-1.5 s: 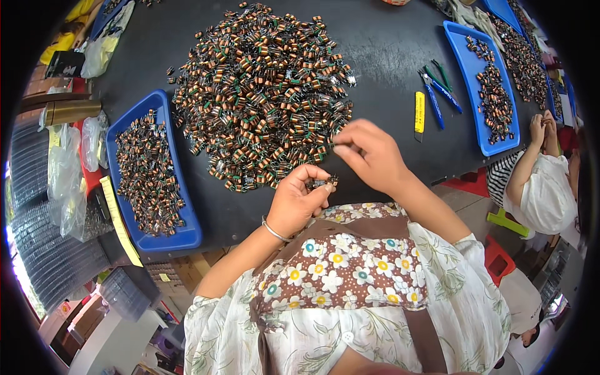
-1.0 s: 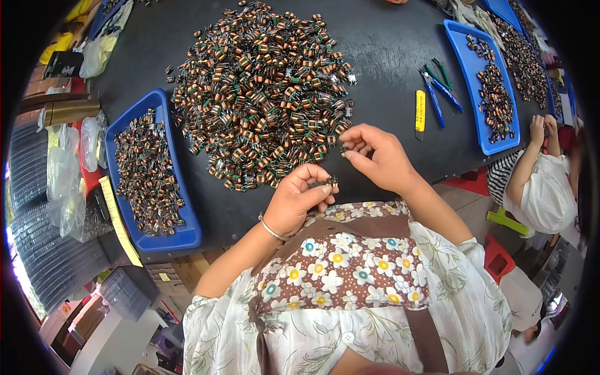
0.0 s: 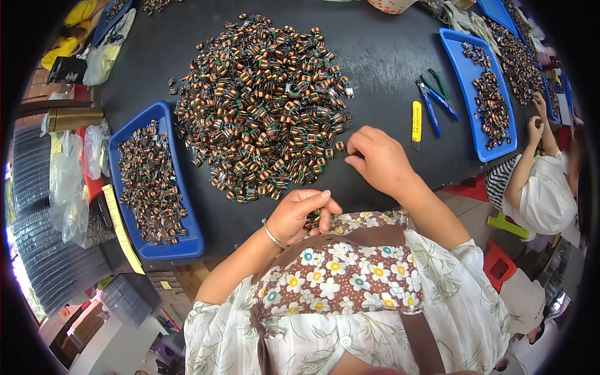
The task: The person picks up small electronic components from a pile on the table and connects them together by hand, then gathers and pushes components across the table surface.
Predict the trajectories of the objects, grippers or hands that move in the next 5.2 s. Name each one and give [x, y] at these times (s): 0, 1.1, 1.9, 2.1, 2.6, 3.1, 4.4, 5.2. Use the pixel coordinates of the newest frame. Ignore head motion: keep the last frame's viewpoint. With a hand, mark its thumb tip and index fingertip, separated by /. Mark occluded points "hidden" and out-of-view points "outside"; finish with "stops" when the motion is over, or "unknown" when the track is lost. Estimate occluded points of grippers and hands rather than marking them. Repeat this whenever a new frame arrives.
bunch of small copper coil components: [313, 219] [316, 195] [312, 198] [310, 203] [310, 200] [309, 197] hidden hidden
left hand: [325, 194]/[333, 211] [329, 194]/[325, 190] [330, 198]/[324, 191] [325, 205]/[321, 200] [323, 202]/[320, 197] [323, 197]/[317, 192] [141, 218]/[134, 215] [156, 157]/[140, 145]
right hand: [355, 159]/[354, 147] [337, 191]/[340, 185] [340, 197]/[331, 191] [334, 186]/[326, 180] [346, 169]/[343, 165] [333, 196]/[334, 190] [336, 169]/[333, 167] [335, 169]/[335, 167]

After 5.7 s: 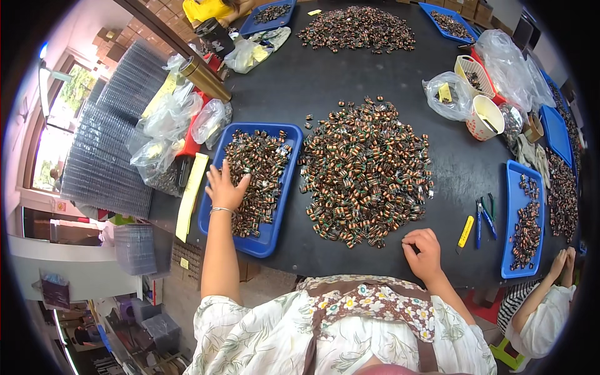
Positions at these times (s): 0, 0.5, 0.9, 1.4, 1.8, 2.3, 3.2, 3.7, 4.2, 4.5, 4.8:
left hand: [250, 178]/[225, 160] [252, 178]/[235, 162] [256, 189]/[238, 169] [257, 193]/[240, 172] [375, 267]/[386, 264] [377, 270]/[380, 271] [375, 271]/[385, 264] [381, 272]/[385, 269] [387, 270]/[392, 259] [385, 270]/[387, 269] [386, 268]/[393, 256]

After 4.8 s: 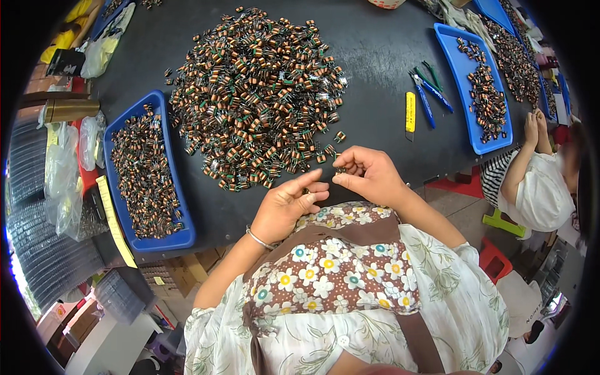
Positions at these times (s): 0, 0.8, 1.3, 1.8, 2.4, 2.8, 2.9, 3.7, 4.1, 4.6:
bunch of small copper coil components: [307, 191] [312, 185] [316, 186] [312, 185] [307, 188] [304, 185] [305, 184] [301, 207] [302, 187] [306, 186]
small copper coil component: [321, 157] [321, 157] [321, 157] [321, 157] [321, 157] [320, 175] [322, 177] hidden hidden hidden
right hand: [337, 179]/[338, 165] [344, 176]/[345, 164] [341, 153]/[332, 145] [331, 175]/[329, 168] [329, 182]/[320, 174] [328, 175]/[330, 166] [329, 180]/[331, 171] [329, 160]/[327, 153] [325, 181]/[321, 175] [328, 182]/[323, 179]

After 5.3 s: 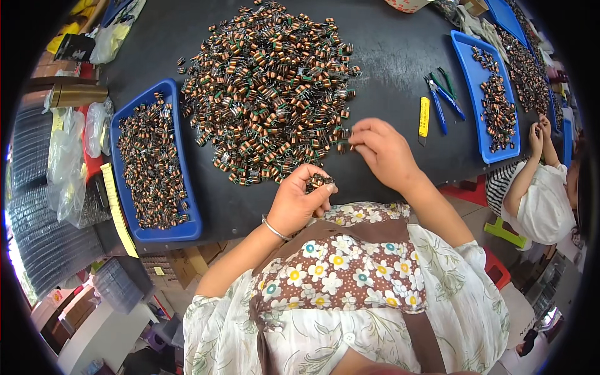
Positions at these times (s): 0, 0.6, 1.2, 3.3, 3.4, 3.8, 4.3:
bunch of small copper coil components: [318, 182] [313, 207] [332, 190] [324, 185] stops
left hand: [331, 186]/[327, 180] [325, 182]/[330, 192] [344, 193]/[346, 185] [339, 189]/[334, 181] [339, 188]/[333, 181] stops
right hand: [362, 143]/[358, 138] [376, 160]/[375, 148] [362, 161]/[365, 152] [345, 178]/[337, 167] [343, 173]/[335, 161] [345, 166]/[346, 160] [344, 135]/[341, 126]

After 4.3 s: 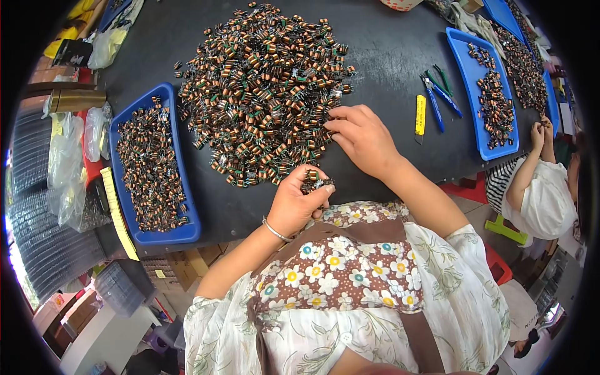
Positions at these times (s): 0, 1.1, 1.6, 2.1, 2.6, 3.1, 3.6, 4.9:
bunch of small copper coil components: [316, 182] [323, 188] [323, 187] [324, 183] [321, 206] [317, 205] [316, 205] [315, 182]
small copper coil component: hidden [347, 137] [347, 137] [346, 139] [348, 158] hidden hidden hidden
small copper coil component: hidden [333, 153] [333, 153] [333, 153] [333, 153] [333, 153] [334, 183] hidden
left hand: [332, 187]/[324, 178] [334, 186]/[334, 185] [335, 189]/[334, 186] [336, 188]/[332, 185] [322, 181]/[331, 196] [323, 184]/[335, 186] [327, 181]/[331, 180] [326, 183]/[324, 175]
right hand: [339, 135]/[335, 126] [351, 162]/[362, 150] [351, 182]/[347, 170] [352, 143]/[346, 132] [348, 164]/[345, 152] [342, 170]/[338, 159] [342, 183]/[332, 174] [345, 113]/[347, 105]

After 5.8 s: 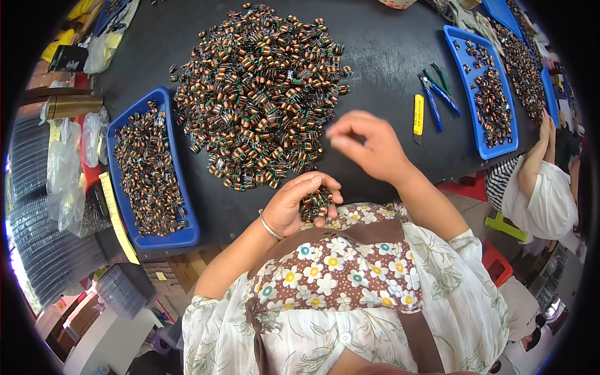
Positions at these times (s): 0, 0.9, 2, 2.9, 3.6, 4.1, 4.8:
bunch of small copper coil components: hidden hidden [323, 180] [319, 184] [322, 188] [325, 194] [321, 186]
left hand: [317, 175]/[334, 187] [121, 173]/[121, 156] [325, 184]/[327, 178] [328, 187]/[327, 180] [330, 191]/[327, 187] [337, 201]/[335, 190] [333, 189]/[329, 183]
right hand: [337, 142]/[334, 136] [337, 154]/[328, 143] [341, 87]/[342, 82] [349, 166]/[343, 162] [366, 147]/[363, 139] [346, 184]/[343, 178] [358, 175]/[357, 167]

